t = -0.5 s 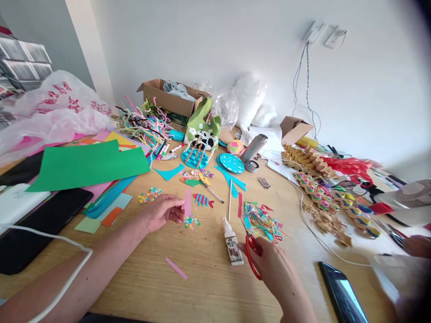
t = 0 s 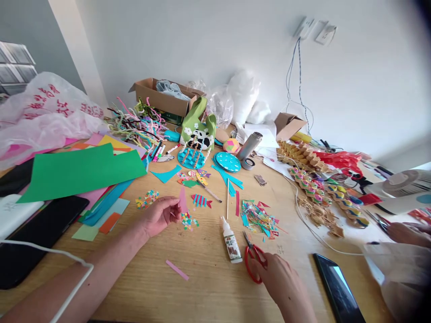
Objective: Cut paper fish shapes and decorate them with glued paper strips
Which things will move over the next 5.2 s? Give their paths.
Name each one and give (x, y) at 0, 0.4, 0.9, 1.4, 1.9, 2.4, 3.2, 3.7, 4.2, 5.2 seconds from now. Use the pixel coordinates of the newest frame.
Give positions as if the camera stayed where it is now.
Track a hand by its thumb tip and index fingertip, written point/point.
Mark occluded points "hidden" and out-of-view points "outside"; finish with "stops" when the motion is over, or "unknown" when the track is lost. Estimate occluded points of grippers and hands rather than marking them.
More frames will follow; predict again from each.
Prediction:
red-handled scissors: (253, 257) (260, 252) stops
tapered pink paper piece: (182, 200) (183, 206) (185, 200) (179, 194) (177, 183) stops
thin pink paper strip: hidden (181, 231) (206, 231) (206, 238) stops
white glue bottle: (231, 244) (231, 244) (231, 244) (231, 244) (231, 244) (232, 219) (249, 202) (242, 227) (238, 232) (236, 220)
left hand: (180, 201)/(178, 206) (181, 206)/(177, 212) (183, 201)/(181, 207) (179, 197)/(178, 198) (168, 179)/(167, 172) (195, 203)/(196, 201) (195, 207)/(200, 199) (194, 204)/(199, 194) (193, 204)/(199, 196) (194, 209)/(198, 201)
right hand: (257, 258)/(259, 270) (200, 230)/(197, 246) (205, 231)/(208, 248) (220, 235)/(216, 245) (248, 208)/(244, 216) (227, 218)/(226, 217) (254, 202)/(251, 199) (241, 228)/(246, 225) (237, 229)/(243, 228) (231, 194)/(226, 195)

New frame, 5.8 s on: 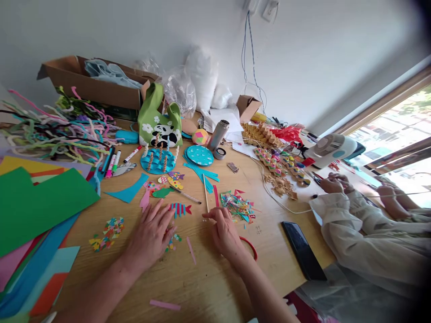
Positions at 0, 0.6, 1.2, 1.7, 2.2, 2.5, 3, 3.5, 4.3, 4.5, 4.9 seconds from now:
left hand: (174, 227)/(177, 210) (174, 226)/(175, 209) (167, 226)/(174, 217) stops
right hand: (218, 228)/(206, 218) (217, 230)/(205, 225) (195, 211)/(188, 203) (193, 211)/(183, 205) (192, 212)/(181, 204) (192, 212)/(182, 205) (191, 212)/(180, 209) (192, 213)/(181, 213) (190, 212)/(180, 206) (189, 213)/(179, 207) (189, 214)/(177, 209)

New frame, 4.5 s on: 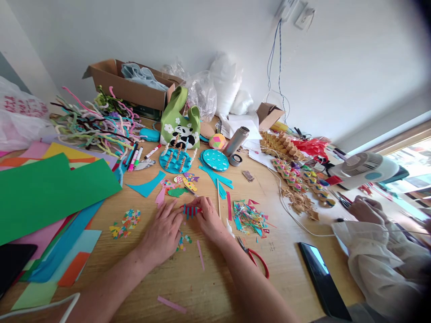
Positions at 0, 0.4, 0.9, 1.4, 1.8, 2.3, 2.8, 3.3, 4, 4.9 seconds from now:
right hand: (202, 216)/(193, 208) (202, 217)/(190, 210) (201, 218)/(191, 215) (216, 213)/(207, 208) (227, 227)/(221, 214) (232, 240)/(224, 217) (230, 243)/(221, 225) (212, 216)/(203, 202) (205, 215)/(195, 202) (208, 215)/(198, 206)

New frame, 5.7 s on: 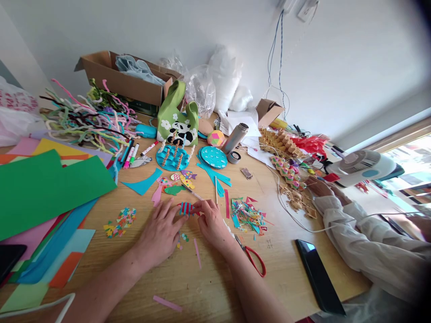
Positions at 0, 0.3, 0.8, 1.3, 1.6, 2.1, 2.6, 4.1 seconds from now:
right hand: (205, 218)/(193, 211) (205, 214)/(194, 206) (203, 215)/(192, 204) (201, 215)/(190, 205) (198, 217)/(185, 207) (198, 218)/(186, 211) (202, 217)/(190, 205) (230, 219)/(231, 201)

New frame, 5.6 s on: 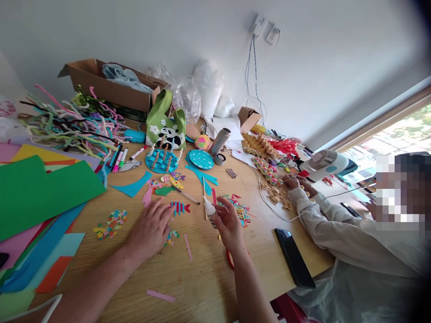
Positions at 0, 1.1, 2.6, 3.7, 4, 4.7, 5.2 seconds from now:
white glue bottle: (212, 214) (216, 223) (217, 223) (217, 228) (216, 231) (216, 239) (216, 239)
right hand: (212, 215)/(218, 199) (217, 223)/(224, 206) (216, 222)/(222, 209) (215, 223)/(220, 212) (214, 227)/(217, 213) (214, 235)/(211, 217) (216, 225)/(215, 214)

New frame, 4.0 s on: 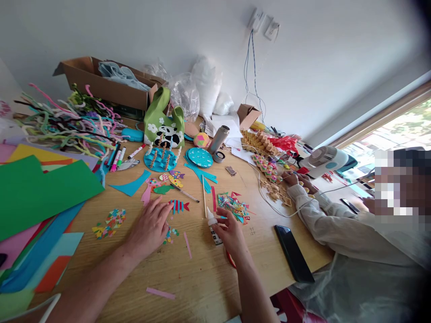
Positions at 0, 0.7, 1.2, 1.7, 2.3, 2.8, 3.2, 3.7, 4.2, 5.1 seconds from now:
white glue bottle: (215, 229) (215, 237) stops
left hand: (164, 220)/(175, 206) (164, 219)/(174, 204) (163, 218)/(174, 204) (159, 213)/(170, 197) (159, 212)/(169, 196) (168, 215)/(174, 198) (179, 244)/(192, 225) (164, 214)/(169, 199) (159, 209)/(163, 195) (166, 201)/(167, 204)
right hand: (213, 224)/(216, 211) (214, 233)/(211, 214) (215, 223)/(214, 212) (209, 205)/(207, 193) (204, 220)/(203, 224) (205, 238)/(194, 233) (181, 249)/(169, 247) (174, 293)/(161, 296) (194, 264)/(188, 266) (197, 259)/(191, 266)

